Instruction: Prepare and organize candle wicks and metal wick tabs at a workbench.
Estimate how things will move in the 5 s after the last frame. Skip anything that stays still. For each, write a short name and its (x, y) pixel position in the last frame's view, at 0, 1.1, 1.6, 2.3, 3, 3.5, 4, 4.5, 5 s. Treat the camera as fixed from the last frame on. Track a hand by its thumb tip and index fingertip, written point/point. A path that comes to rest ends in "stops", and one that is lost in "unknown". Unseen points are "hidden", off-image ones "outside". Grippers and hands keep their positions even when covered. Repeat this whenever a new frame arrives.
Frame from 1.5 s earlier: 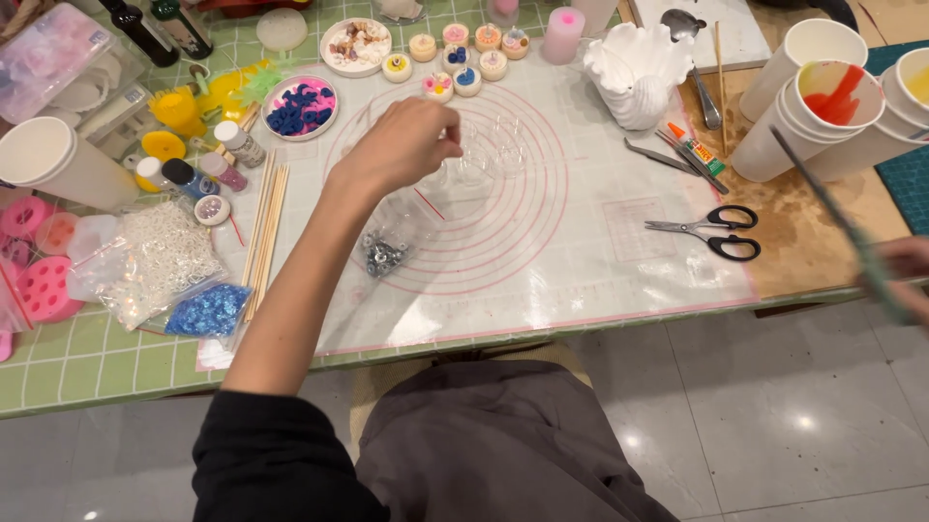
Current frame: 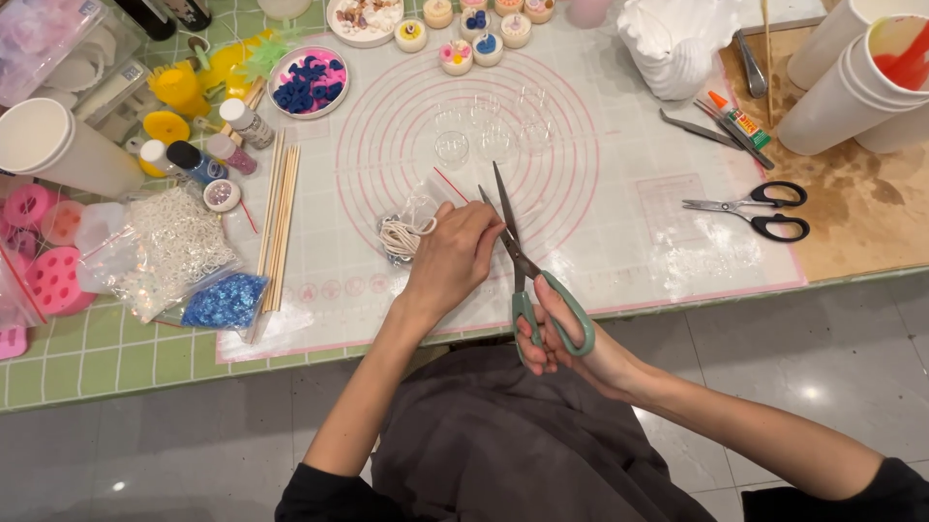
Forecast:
large green-handled scissors: (518, 257) (565, 220) (580, 111) (540, 136) (600, 51) (549, 114) (503, 150) (657, 160) (576, 289)
bundle of white wick string: (402, 235) (386, 236) (427, 225) (429, 209) (461, 258) (411, 237) (373, 265) (367, 268) (364, 267)
left hand: (500, 228)/(491, 231) (480, 213)/(475, 210) (528, 217)/(515, 210) (498, 215)/(499, 184) (464, 215)/(462, 190) (415, 247)/(426, 230) (475, 244)/(471, 232) (470, 245)/(463, 243) (467, 239)/(460, 241)
right hand: (543, 278)/(533, 338) (547, 297)/(553, 310) (542, 200)/(560, 197) (512, 222)/(533, 203) (538, 172)/(561, 152) (555, 206)/(565, 188) (531, 208)/(543, 197) (685, 205)/(657, 253) (645, 308)/(620, 377)

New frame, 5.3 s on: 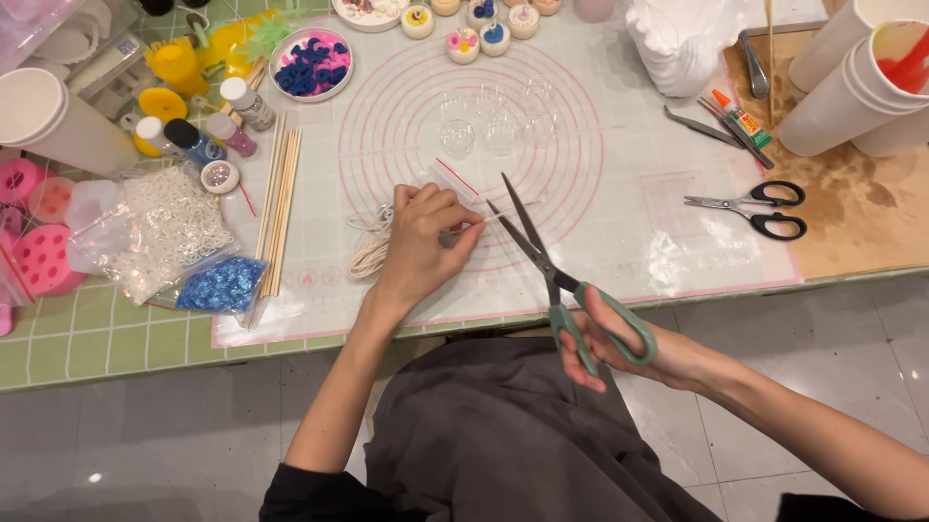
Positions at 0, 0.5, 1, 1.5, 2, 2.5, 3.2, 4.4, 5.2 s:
large green-handled scissors: (546, 267) (527, 250) (553, 237) (553, 138) (552, 143) (621, 170) (544, 265) (564, 149) (619, 96)
bundle of white wick string: (370, 254) (373, 256) (367, 257) (400, 256) hidden hidden hidden (441, 287) (461, 278)
left hand: (481, 228)/(475, 227) (486, 234)/(479, 232) (478, 223)/(473, 221) (516, 234)/(510, 228) (485, 229)/(478, 220) (474, 216)/(470, 216) (472, 212)/(469, 208) (504, 227)/(502, 221) (493, 230)/(486, 229)
right hand: (594, 287)/(580, 356) (556, 267)/(556, 324) (571, 264)/(571, 313) (533, 222)/(552, 214) (547, 208)/(567, 201) (635, 211)/(621, 256) (580, 282)/(567, 347) (528, 233)/(543, 239) (574, 182)/(587, 184)

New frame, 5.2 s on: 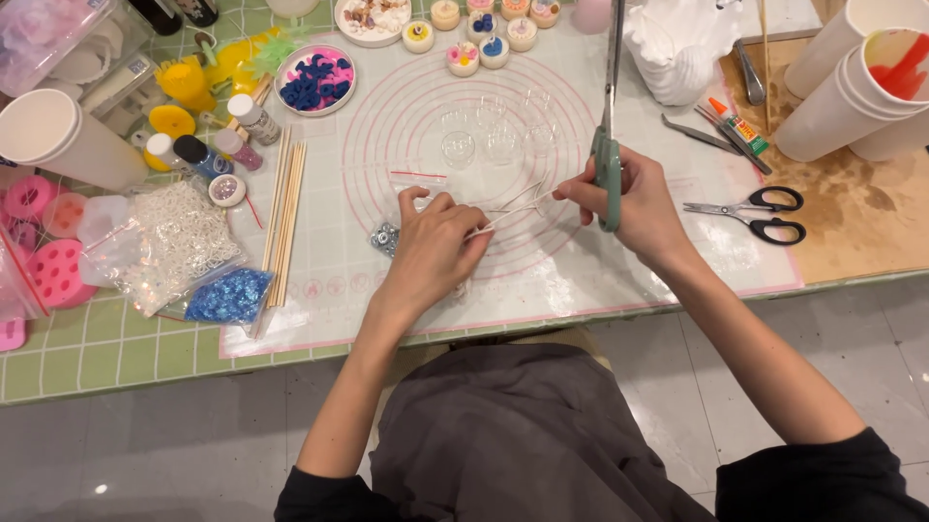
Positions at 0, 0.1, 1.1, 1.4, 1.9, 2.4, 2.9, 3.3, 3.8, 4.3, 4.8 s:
large green-handled scissors: (610, 101) (607, 103) (523, 260) (518, 255) (528, 254) (518, 148) (578, 122) (579, 278) (538, 266) (533, 259) (530, 260)
left hand: (490, 235)/(483, 234) (490, 233)/(480, 232) (472, 233)/(460, 240) (472, 234)/(460, 239) (472, 231)/(462, 236) (492, 247)/(483, 244) (484, 235)/(470, 237) (466, 227)/(457, 234) (478, 234)/(466, 239) stops
right hand: (568, 186)/(581, 188) (568, 190)/(580, 190) (554, 281)/(550, 339) (544, 272)/(544, 329) (547, 281)/(553, 326) (508, 234)/(525, 227) (553, 204)/(570, 201) (626, 320)/(609, 351) (565, 289)/(572, 337) (564, 273)/(570, 324) (555, 282)/(570, 326)

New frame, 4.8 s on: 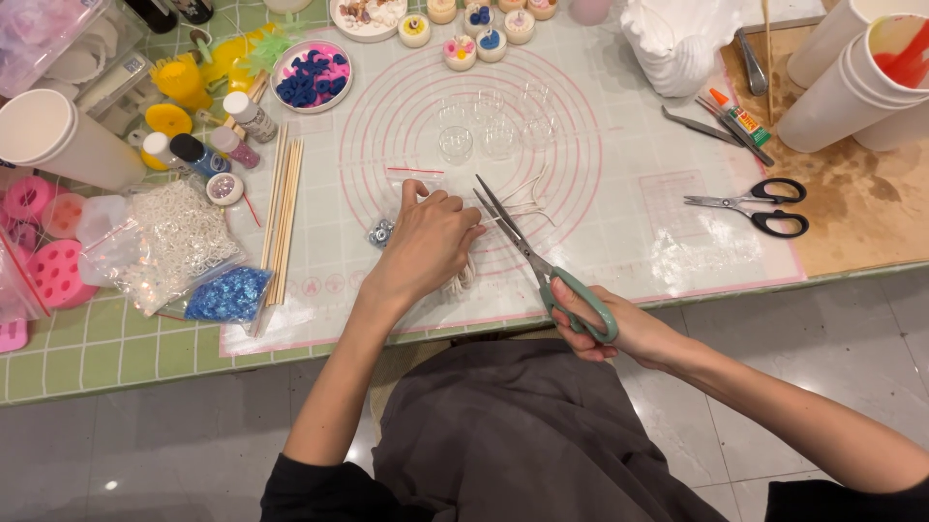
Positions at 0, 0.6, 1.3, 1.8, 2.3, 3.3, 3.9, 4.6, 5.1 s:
large green-handled scissors: (531, 257) (558, 225) (557, 139) (599, 124) (577, 302) (528, 264) (642, 194) (700, 182) (706, 181)
bundle of white wick string: (460, 277) (462, 269) (466, 268) (470, 267) (468, 269) (472, 275) (458, 235) (320, 194) (286, 214)
left hand: (478, 230)/(468, 237) (479, 232)/(470, 237) (494, 252)/(503, 236) (486, 232)/(483, 224) (472, 230)/(462, 239) (482, 240)/(478, 240) (479, 240)/(422, 180) (330, 217)/(311, 148) (289, 214)/(238, 164)
right hand: (557, 279)/(572, 323) (569, 278)/(586, 316) (535, 228)/(551, 221) (569, 207)/(583, 203) (621, 333)/(612, 375) (550, 284)/(562, 334) (653, 253)/(661, 245) (719, 225)/(752, 220) (720, 223)/(757, 213)

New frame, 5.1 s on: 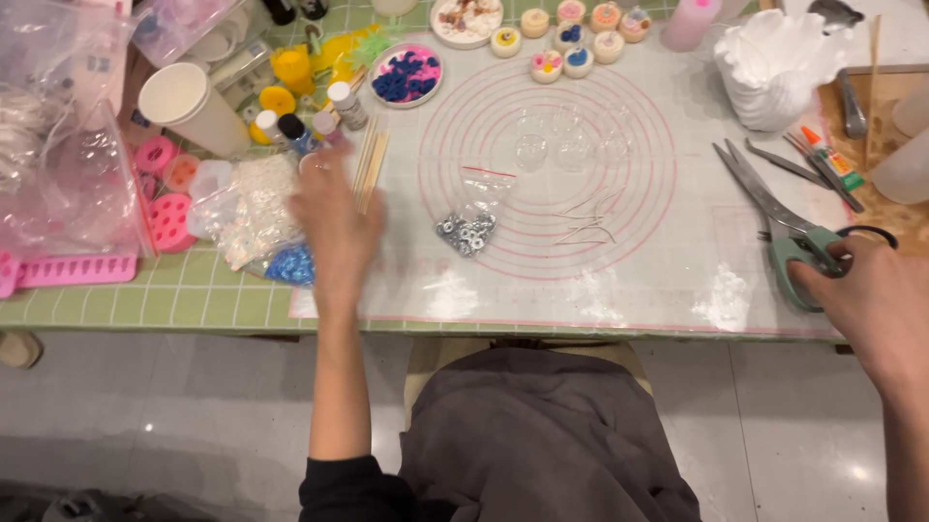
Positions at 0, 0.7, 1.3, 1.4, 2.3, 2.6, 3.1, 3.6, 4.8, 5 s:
large green-handled scissors: (784, 220) (773, 224) (752, 209) (750, 210) (764, 215) stops
bundle of white wick string: (381, 190) (335, 206) stops
small zip bag of metal wick tabs: (472, 219) (427, 174) (396, 171) (402, 176) (397, 194) (409, 193) (427, 191) (471, 166) (470, 166) (481, 164)
left hand: (377, 196)/(344, 145) (427, 189)/(409, 135) (399, 192)/(382, 135) (404, 197)/(384, 137) (589, 227)/(589, 217) (465, 182)/(458, 155) (405, 198)/(411, 157) (481, 125)/(471, 123) (485, 129)/(476, 117) (491, 137)/(475, 117)
right hand: (794, 265)/(837, 260) (802, 266)/(829, 267) (784, 263)/(813, 255) (780, 262)/(809, 254) (623, 242)/(626, 211) (620, 229)/(620, 210) (493, 188)/(492, 155) (499, 137)/(490, 146) (492, 143)/(488, 154) (499, 144)/(497, 153)

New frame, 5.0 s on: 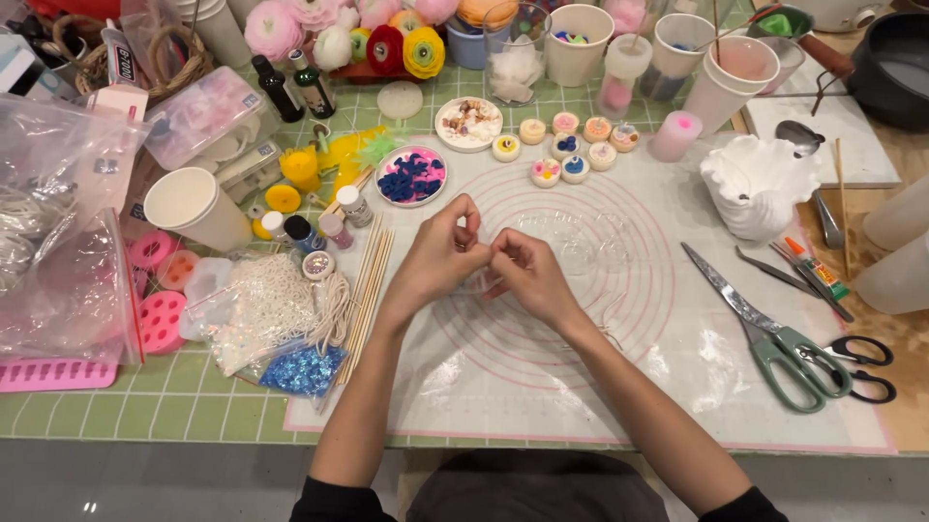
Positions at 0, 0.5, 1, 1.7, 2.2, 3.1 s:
small zip bag of metal wick tabs: (476, 276) (478, 259) (477, 248) (471, 245) (470, 243) (452, 254)
left hand: (486, 251)/(471, 234) (474, 250)/(457, 237) (435, 242)/(435, 230) (451, 215)/(452, 197) (452, 215)/(450, 201) (428, 228)/(424, 216)
right hand: (493, 255)/(491, 263) (494, 256)/(504, 256) (520, 244)/(497, 232) (485, 265)/(476, 241) (491, 266)/(486, 252) (518, 283)/(516, 288)

